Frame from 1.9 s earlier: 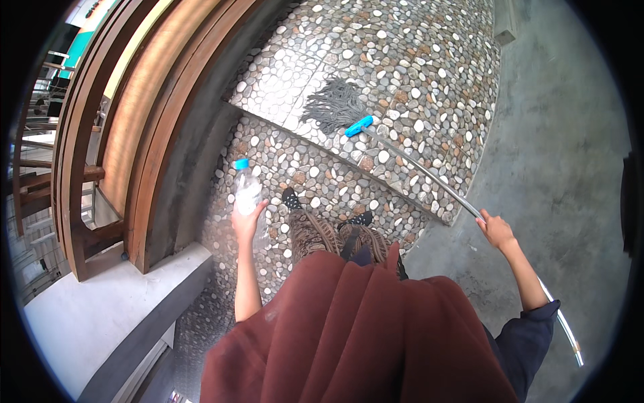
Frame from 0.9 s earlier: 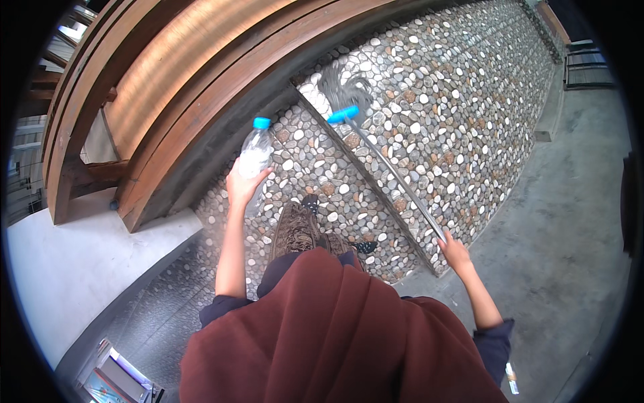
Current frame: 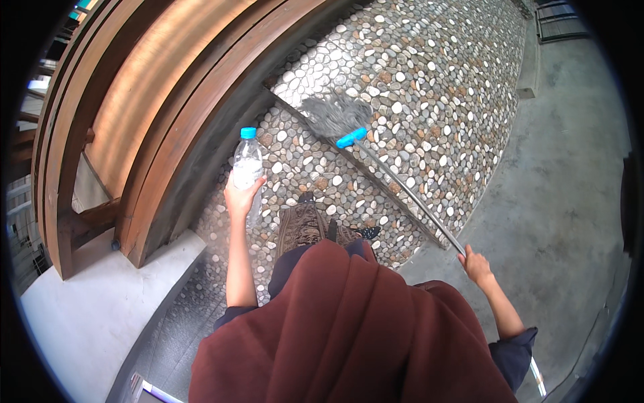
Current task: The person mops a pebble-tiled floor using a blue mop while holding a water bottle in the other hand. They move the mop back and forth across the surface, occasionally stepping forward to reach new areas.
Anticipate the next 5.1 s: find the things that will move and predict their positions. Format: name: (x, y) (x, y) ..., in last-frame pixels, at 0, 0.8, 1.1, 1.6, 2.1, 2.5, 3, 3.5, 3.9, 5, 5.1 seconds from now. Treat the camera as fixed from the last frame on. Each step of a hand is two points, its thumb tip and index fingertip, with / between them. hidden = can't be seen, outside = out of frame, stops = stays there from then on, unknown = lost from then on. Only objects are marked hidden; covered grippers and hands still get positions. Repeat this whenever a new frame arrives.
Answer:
blue string mop with metal handle: (408, 191) (390, 192) (389, 204) (385, 183) (429, 227) (436, 259) (453, 273) (432, 270) (386, 228) (372, 298) (371, 297)
clear plastic bottle with blue cap: (247, 171) (272, 166) (283, 159) (310, 166) (384, 171) (396, 196) (418, 243) (382, 254) (343, 261) (287, 241) (299, 240)
left hand: (264, 178)/(246, 170) (287, 176)/(274, 165) (298, 171)/(285, 157) (322, 182)/(312, 162) (388, 192)/(381, 167) (399, 215)/(395, 192) (420, 257)/(418, 236) (388, 267)/(380, 247) (350, 274)/(342, 256) (293, 257)/(276, 235) (303, 257)/(289, 233)
right hand: (456, 252)/(464, 245) (411, 259)/(418, 254) (400, 277)/(406, 274) (383, 228)/(381, 213) (412, 267)/(415, 255) (409, 306)/(412, 296) (440, 302)/(440, 294) (411, 330)/(417, 320) (387, 279)/(390, 267) (380, 343)/(386, 339) (378, 339)/(384, 336)

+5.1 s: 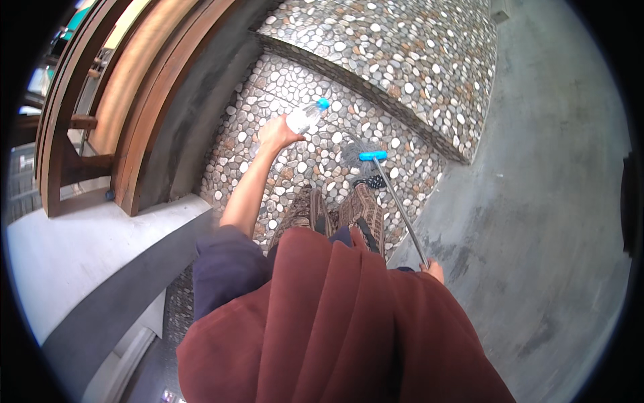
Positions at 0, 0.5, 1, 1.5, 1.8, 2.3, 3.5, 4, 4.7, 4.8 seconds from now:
blue string mop with metal handle: (401, 210) (396, 210) (397, 201) (388, 165) (391, 171) (362, 150) (470, 229) (441, 201) (385, 162) (398, 177)
clear plastic bottle with blue cap: (297, 123) (383, 133) (289, 136) (365, 200) (423, 221) (396, 199) (482, 296) (460, 270) (388, 206) (404, 228)
left hand: (304, 140)/(285, 120) (373, 149)/(370, 122) (303, 150)/(280, 137) (372, 211)/(365, 192) (417, 235)/(426, 214) (393, 214)/(402, 192) (466, 295)/(480, 287) (449, 270)/(458, 257) (378, 212)/(392, 195) (394, 233)/(406, 220)
right hand: (421, 264)/(428, 260) (404, 262)/(406, 264) (410, 246)/(413, 242) (416, 204)/(420, 208) (473, 268)/(476, 270) (431, 214)/(431, 203) (511, 326)/(512, 329) (499, 298)/(502, 291) (431, 234)/(431, 222) (446, 255)/(447, 244)

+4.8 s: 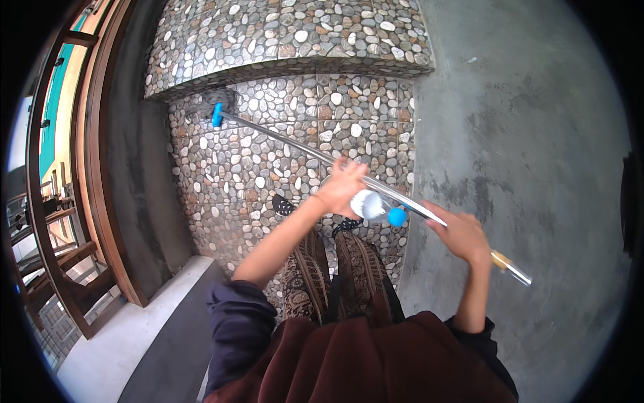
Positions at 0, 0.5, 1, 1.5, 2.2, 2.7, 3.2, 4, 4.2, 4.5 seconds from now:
blue string mop with metal handle: (310, 151) (455, 225) (373, 207) (227, 205) (242, 232) (245, 231) (240, 221) (348, 227) (311, 234) (224, 234)
clear plastic bottle with blue cap: (366, 205) (474, 298) (416, 273) (270, 232) (263, 232) (234, 209) (198, 233) (388, 283) (356, 284) (264, 251)
left hand: (354, 218)/(364, 193) (451, 302)/(475, 291) (395, 282)/(416, 261) (265, 246)/(270, 219) (261, 251)/(257, 232) (236, 225)/(221, 209) (208, 240)/(195, 226) (369, 289)/(386, 270) (342, 291)/(355, 270) (263, 266)/(265, 238)
right hand: (431, 224)/(428, 204) (519, 359)/(525, 354) (484, 371)/(494, 373) (327, 269)/(339, 261) (311, 287)/(322, 284) (304, 281)/(314, 277) (307, 261)/(306, 244) (448, 393)/(466, 374) (434, 381)/(448, 364) (327, 296)/(331, 281)

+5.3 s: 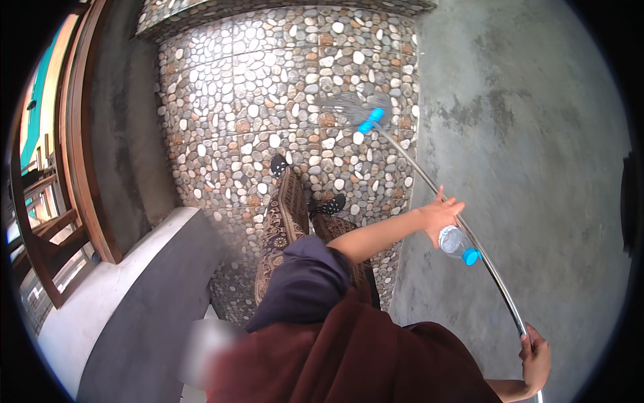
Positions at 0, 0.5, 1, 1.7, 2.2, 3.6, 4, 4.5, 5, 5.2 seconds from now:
blue string mop with metal handle: (433, 186) (373, 165) (325, 140) (420, 206) (418, 158) (315, 155) (356, 146) (407, 184) (224, 208) (204, 219)
clear plastic bottle with blue cap: (452, 240) (395, 222) (338, 175) (413, 259) (403, 210) (339, 192) (395, 188) (443, 255) (276, 231) (241, 231)
left hand: (431, 244)/(452, 229) (382, 231)/(397, 210) (328, 187)/(337, 161) (398, 261)/(414, 254) (393, 218)/(409, 208) (340, 205)/(339, 175) (391, 202)/(399, 175) (426, 263)/(438, 243) (279, 244)/(271, 220) (243, 243)/(240, 220)
right hand: (523, 335)/(525, 325) (487, 306)/(488, 299) (432, 245)/(430, 235) (453, 348)/(446, 352) (431, 284)/(425, 289) (417, 237)/(427, 234) (484, 239)/(491, 233) (508, 340)/(511, 337) (329, 280)/(346, 267) (278, 252)/(287, 244)

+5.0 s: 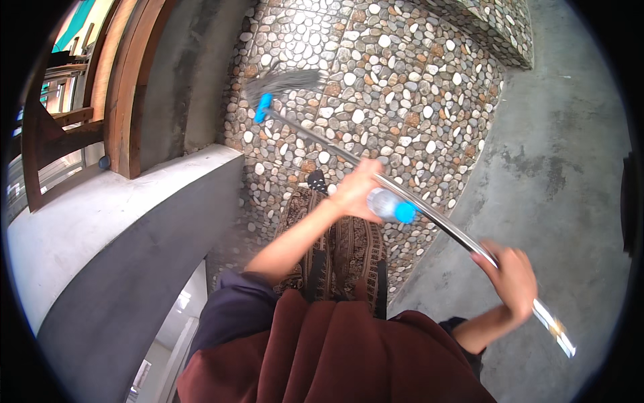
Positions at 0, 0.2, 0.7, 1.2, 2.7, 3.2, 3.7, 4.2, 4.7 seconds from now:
blue string mop with metal handle: (347, 156) (298, 159) (308, 192) (315, 241) (426, 259) (367, 214) (337, 220) (332, 234) (270, 240)
clear plastic bottle with blue cap: (381, 203) (324, 191) (334, 230) (375, 206) (323, 249) (301, 261) (251, 284) (251, 291) (243, 294)
left hand: (379, 216)/(381, 189) (321, 204)/(327, 178) (338, 247)/(346, 222) (386, 218)/(366, 200) (333, 249)/(324, 238) (314, 265)/(303, 250) (261, 285)/(250, 275) (261, 294)/(249, 281) (254, 297)/(243, 285)
right hand: (476, 257)/(484, 249) (409, 223)/(415, 217) (385, 268)/(388, 262) (340, 281)/(341, 285) (445, 328)/(450, 321) (384, 285)/(388, 277) (379, 289)/(385, 285) (370, 304)/(377, 299) (284, 264)/(277, 259)

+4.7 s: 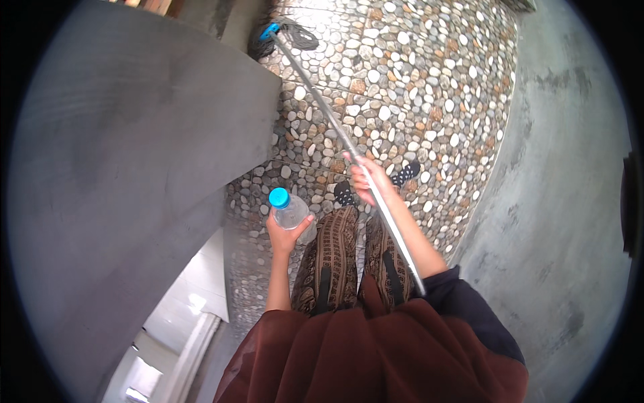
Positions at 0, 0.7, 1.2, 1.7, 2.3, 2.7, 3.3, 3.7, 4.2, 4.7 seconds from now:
blue string mop with metal handle: (336, 125) (394, 131) (453, 192) (489, 198) (517, 198) (506, 228) (482, 251) (447, 279) (441, 276) (450, 245)
clear plastic bottle with blue cap: (292, 216) (324, 203) (375, 205) (432, 223) (472, 227) (461, 222) (382, 212) (308, 229) (330, 269) (343, 278)
left hand: (311, 218)/(292, 202) (344, 211)/(326, 192) (392, 218)/(378, 195) (440, 233)/(432, 208) (478, 230)/(466, 209) (471, 229)/(460, 218) (396, 215)/(369, 208) (325, 222)/(304, 217) (337, 263)/(330, 258) (349, 273)/(343, 267)
right hand: (357, 160)/(344, 158) (406, 180)/(400, 163) (447, 284)/(446, 268) (481, 252)/(480, 239) (516, 219)/(514, 208) (494, 288)/(495, 277) (469, 295)/(471, 284) (435, 318)/(430, 316) (427, 321)/(426, 317) (444, 274)/(436, 276)

